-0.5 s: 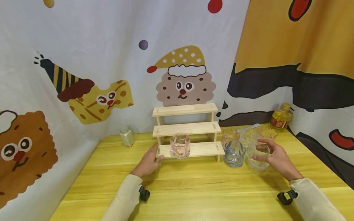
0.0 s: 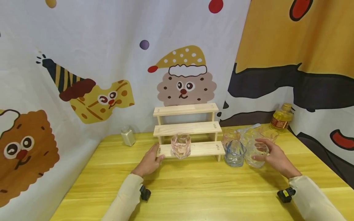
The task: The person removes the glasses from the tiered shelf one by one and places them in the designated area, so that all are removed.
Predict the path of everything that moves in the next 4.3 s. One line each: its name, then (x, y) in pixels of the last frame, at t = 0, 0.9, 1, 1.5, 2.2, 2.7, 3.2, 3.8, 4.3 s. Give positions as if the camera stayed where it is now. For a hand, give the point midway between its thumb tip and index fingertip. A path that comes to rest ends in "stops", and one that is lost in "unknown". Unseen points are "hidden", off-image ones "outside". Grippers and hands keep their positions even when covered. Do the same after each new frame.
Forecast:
pink textured glass: (181, 146) (181, 146) (181, 146) (181, 146) (181, 146) (181, 146) (180, 146) (183, 151) (196, 166)
right hand: (254, 148) (253, 144) (251, 143) (222, 145) (191, 144) (182, 141) (179, 140) (181, 147) (194, 163)

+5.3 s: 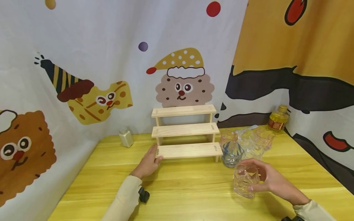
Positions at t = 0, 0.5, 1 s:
pink textured glass: (247, 180) (267, 173) hidden
right hand: (245, 174) (266, 166) unknown

